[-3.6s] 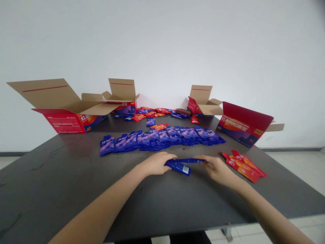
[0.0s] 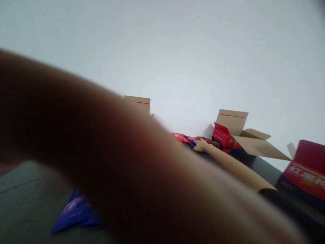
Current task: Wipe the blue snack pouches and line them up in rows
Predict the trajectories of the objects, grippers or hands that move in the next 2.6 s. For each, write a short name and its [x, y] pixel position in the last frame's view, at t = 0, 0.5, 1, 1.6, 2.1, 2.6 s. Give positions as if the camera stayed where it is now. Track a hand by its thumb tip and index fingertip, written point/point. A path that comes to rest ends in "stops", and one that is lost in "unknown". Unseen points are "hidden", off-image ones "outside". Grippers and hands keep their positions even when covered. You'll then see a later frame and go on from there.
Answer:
blue snack pouch: [191, 142] [197, 147] outside outside stops
blue snack pouch: hidden hidden hidden [231, 164] [251, 176] [299, 205]
right hand: [192, 148]/[192, 143] [203, 152]/[202, 148] outside/[267, 242] [226, 166]/[225, 160] [219, 163]/[215, 154] [301, 218]/[263, 186]

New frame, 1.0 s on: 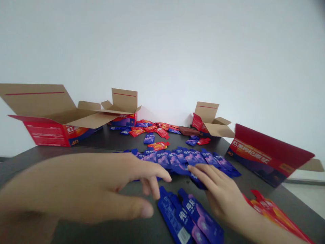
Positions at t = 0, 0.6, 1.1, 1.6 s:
blue snack pouch: [196, 178] [200, 203] stops
blue snack pouch: [191, 142] [192, 141] [196, 146] [204, 153]
left hand: [154, 182]/[160, 166] [190, 234]/[197, 209] [187, 221]/[196, 212] [194, 242]/[196, 212]
right hand: [204, 188]/[187, 168] [192, 144]/[193, 140] [191, 143]/[189, 137] [215, 163]/[203, 151]

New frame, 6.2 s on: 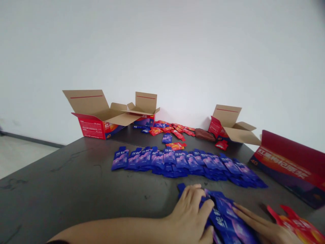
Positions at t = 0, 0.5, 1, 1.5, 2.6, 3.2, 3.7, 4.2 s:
blue snack pouch: [167, 138] [167, 138] [197, 153] [249, 178] hidden hidden hidden hidden
blue snack pouch: hidden hidden hidden hidden hidden [158, 125] [162, 129] [184, 130]
blue snack pouch: hidden hidden hidden hidden [134, 127] [137, 127] [139, 126] [142, 125]
left hand: [218, 236]/[216, 205] [214, 223]/[219, 208] [215, 225]/[221, 209] [216, 232]/[223, 206] [138, 149]/[142, 154] [146, 131]/[144, 127] [148, 132]/[144, 128] [150, 129]/[150, 126]

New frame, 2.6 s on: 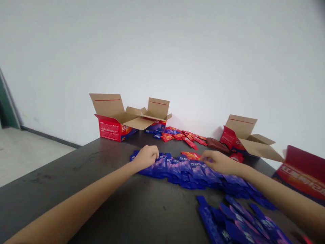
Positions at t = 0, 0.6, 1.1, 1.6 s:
blue snack pouch: hidden [169, 131] [173, 134] [199, 137]
left hand: [155, 154]/[158, 159] [158, 136]/[155, 132] [159, 137]/[155, 133] [163, 134]/[162, 131]
right hand: [206, 161]/[201, 161] [168, 135]/[170, 128] [175, 136]/[175, 135] [203, 139]/[202, 140]

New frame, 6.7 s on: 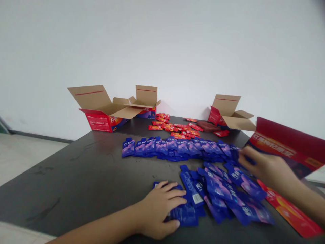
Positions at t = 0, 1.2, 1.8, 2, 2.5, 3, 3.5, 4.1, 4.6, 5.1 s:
blue snack pouch: [170, 193] hidden [172, 200] stops
row of blue snack pouches: [179, 148] [179, 148] [179, 148] [188, 148] [186, 147] [189, 145] [185, 147] [183, 143] [189, 141] [185, 140]
left hand: [180, 232]/[190, 205] [174, 130]/[175, 127] [158, 142]/[155, 134] [151, 155]/[147, 137] [148, 152]/[148, 141] [149, 144]/[150, 134] [177, 170]/[178, 147] [177, 153]/[178, 141] [186, 152]/[186, 138] [212, 157]/[216, 146]
right hand: [237, 160]/[239, 161] [184, 130]/[184, 124] [173, 143]/[173, 126] [158, 157]/[157, 132] [155, 155]/[154, 140] [155, 147]/[155, 134] [189, 167]/[186, 141] [184, 154]/[183, 137] [199, 157]/[198, 135] [231, 163]/[230, 146]

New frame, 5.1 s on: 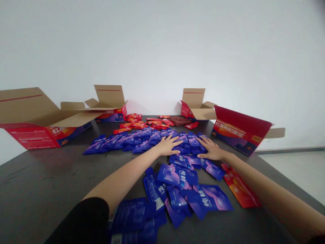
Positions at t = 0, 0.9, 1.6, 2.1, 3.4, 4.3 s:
blue snack pouch: [153, 190] [153, 190] [153, 190] [153, 190] [106, 170] [80, 179]
blue snack pouch: [133, 237] [133, 237] [133, 237] [133, 237] [82, 173] [69, 179]
left hand: [180, 153]/[183, 142] [178, 145]/[179, 134] [151, 149]/[151, 137] [148, 165]/[151, 155] [83, 176]/[82, 184] [58, 183]/[65, 167]
right hand: [198, 155]/[197, 138] [190, 143]/[189, 129] [178, 147]/[179, 133] [181, 164]/[175, 152] [105, 164]/[96, 169] [99, 184]/[84, 179]

